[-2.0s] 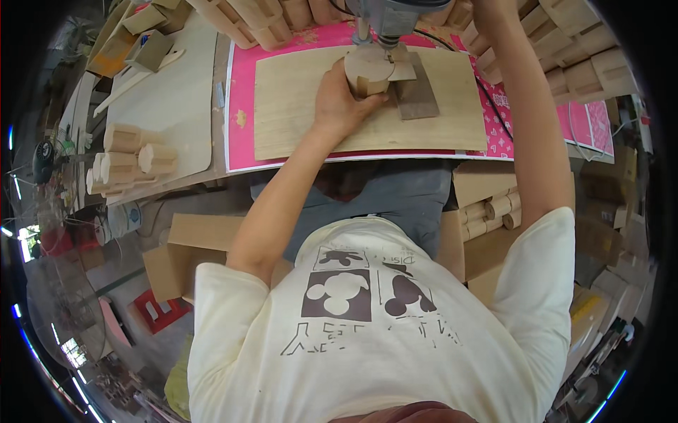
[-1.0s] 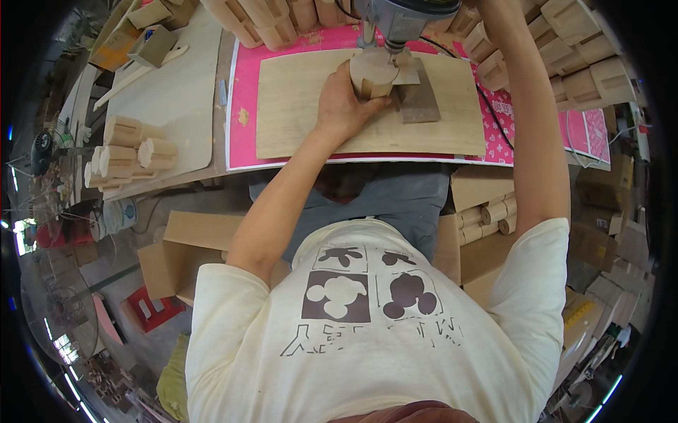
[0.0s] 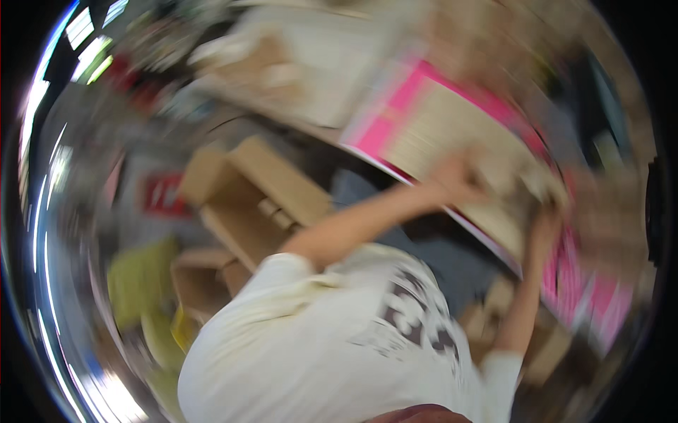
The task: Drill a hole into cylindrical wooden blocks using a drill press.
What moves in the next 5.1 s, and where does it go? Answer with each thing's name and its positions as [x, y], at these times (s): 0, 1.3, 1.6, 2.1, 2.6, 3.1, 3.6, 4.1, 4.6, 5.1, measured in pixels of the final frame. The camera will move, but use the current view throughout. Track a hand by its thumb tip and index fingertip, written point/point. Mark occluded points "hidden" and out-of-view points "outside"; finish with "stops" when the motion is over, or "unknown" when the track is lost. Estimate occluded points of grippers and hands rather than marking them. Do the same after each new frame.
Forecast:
slotted cylindrical wooden block: [496, 172] [497, 164] [490, 161] [496, 154] [500, 153] [502, 153] [503, 153] [503, 154] [481, 157] [483, 167]
left hand: [483, 199]/[477, 156] [481, 195]/[483, 144] [478, 186]/[476, 139] [486, 182]/[490, 136] [494, 181]/[494, 138] [496, 182]/[497, 138] [497, 182]/[499, 140] [498, 183]/[501, 141] [472, 178]/[466, 131] [477, 196]/[479, 142]
right hand: [542, 206]/[548, 194] [546, 192]/[547, 186] [543, 196]/[545, 190] [539, 192]/[540, 187] [538, 192]/[539, 186] [585, 166]/[577, 158] [623, 159]/[613, 154] [627, 143]/[617, 134] [583, 173]/[574, 169] [543, 195]/[543, 190]

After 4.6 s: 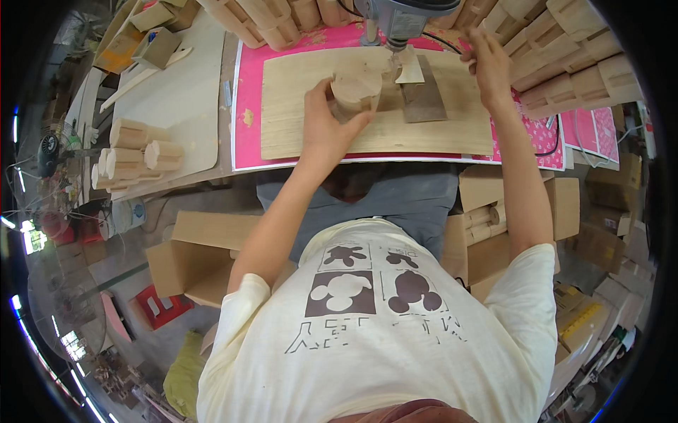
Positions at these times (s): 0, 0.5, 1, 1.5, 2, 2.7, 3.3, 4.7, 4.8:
slotted cylindrical wooden block: [356, 90] [363, 98] [369, 73] [376, 72] [377, 72] [378, 72] [386, 77] [392, 121] [394, 120]
left hand: [362, 114]/[326, 78] [376, 127]/[343, 79] [378, 101]/[354, 57] [388, 100]/[362, 55] [389, 101]/[366, 58] [392, 100]/[366, 56] [392, 106]/[365, 69] [394, 167]/[366, 117] [394, 168]/[366, 118]
right hand: [471, 30]/[461, 34] [449, 78]/[447, 73] [448, 80]/[448, 75] [448, 79]/[447, 74] outside [495, 12]/outside [483, 67]/[479, 57] [403, 138]/[418, 107] [402, 140]/[418, 109]

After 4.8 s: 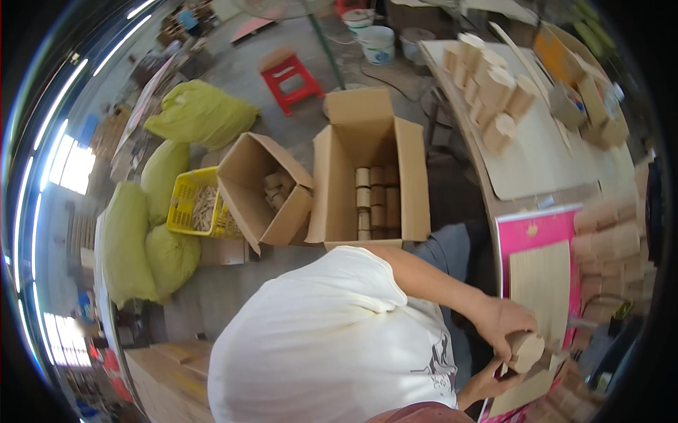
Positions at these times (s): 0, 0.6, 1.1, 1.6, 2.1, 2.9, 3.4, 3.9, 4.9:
slotted cylindrical wooden block: [523, 350] [422, 422] outside [388, 418] [385, 417] [385, 420] [391, 419] outside hidden
left hand: [499, 361]/[529, 334] [518, 289]/[527, 282] [512, 285]/[521, 278] [513, 288]/[521, 282] [513, 292]/[520, 286] [513, 293]/[520, 290] [513, 293]/[520, 291] [509, 298]/[518, 298] [504, 144]/[501, 120]
right hand: [505, 354]/[523, 361] outside [392, 422]/outside [389, 422]/outside [385, 400]/[386, 403] [387, 401]/[387, 403] [385, 413]/outside [384, 420]/outside [430, 421]/[428, 418]

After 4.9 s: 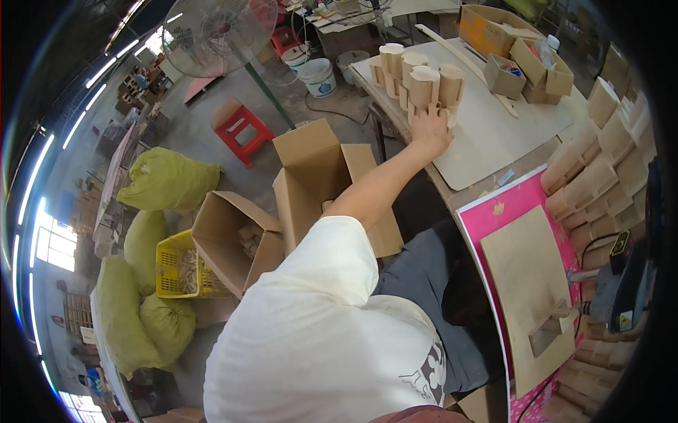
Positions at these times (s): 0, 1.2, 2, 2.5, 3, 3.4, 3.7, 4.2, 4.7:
slotted cylindrical wooden block: [441, 123] [492, 165] [503, 208] [508, 201] [523, 233] stops
left hand: [450, 137]/[440, 114] [494, 175]/[489, 151] [500, 221]/[507, 191] [513, 216]/[507, 193] [522, 259]/[530, 237] [517, 263]/[532, 240] [517, 261]/[532, 240] stops
right hand: [462, 419]/[460, 418] [466, 356]/[466, 355] [464, 355]/[465, 354] [465, 352]/[465, 353] [465, 353]/[466, 355] [466, 352]/[467, 353] stops

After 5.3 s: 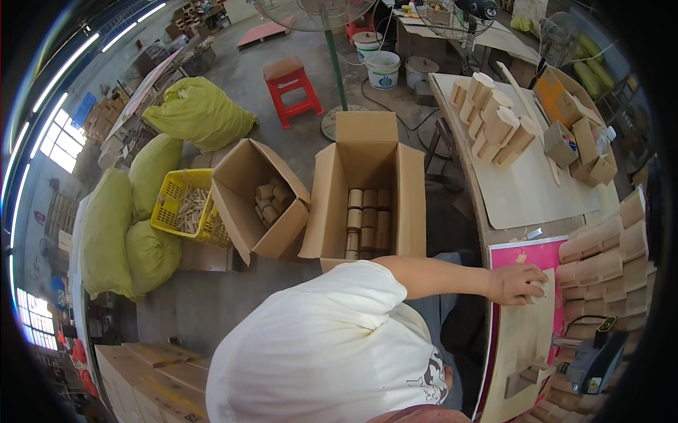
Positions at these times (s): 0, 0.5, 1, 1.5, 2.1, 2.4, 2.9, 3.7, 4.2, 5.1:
slotted cylindrical wooden block: [534, 287] [532, 287] [514, 278] [519, 273] [524, 314] [528, 325] [535, 343] [535, 348] stops
drill press lever with red knob: hidden hidden hidden [606, 348] hidden hidden hidden hidden hidden [552, 418]
left hand: [522, 305]/[539, 296] [520, 304]/[539, 295] [506, 284]/[528, 269] [510, 271]/[532, 254] [511, 317]/[536, 294] [516, 324]/[541, 306] [526, 341]/[548, 325] [526, 346]/[547, 329] [520, 345]/[546, 331] [520, 347]/[545, 332]
right hand: [439, 367]/[442, 368] [437, 364]/[439, 365] [430, 359]/[430, 361] [434, 353]/[431, 353] [432, 361]/[432, 361] [432, 360]/[432, 360] [432, 361]/[431, 361] [439, 365]/[439, 364] unknown

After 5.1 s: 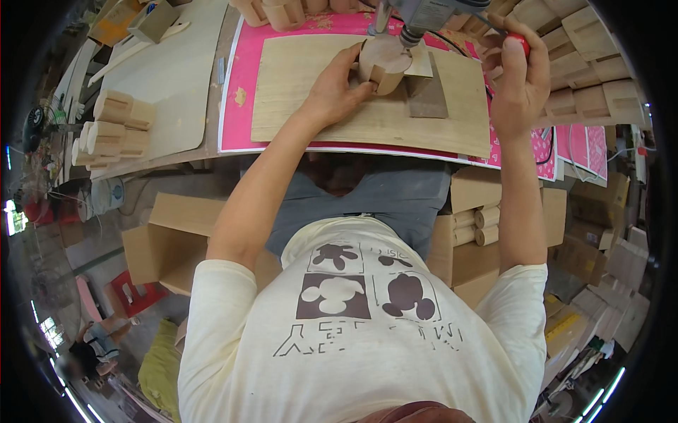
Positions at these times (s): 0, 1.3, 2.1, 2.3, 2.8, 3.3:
slotted cylindrical wooden block: [383, 65] [353, 70] [379, 63] stops
drill press lever with red knob: [513, 43] hidden hidden hidden hidden [504, 16]
left hand: [373, 87]/[362, 45] [367, 101]/[339, 53] [392, 92]/[363, 44] [394, 91]/[370, 46] [399, 87]/[382, 52] [397, 88]/[379, 50]
right hand: [510, 37]/[496, 16] [444, 71]/[443, 66] [441, 76]/[441, 69] [442, 74]/[441, 68] outside outside

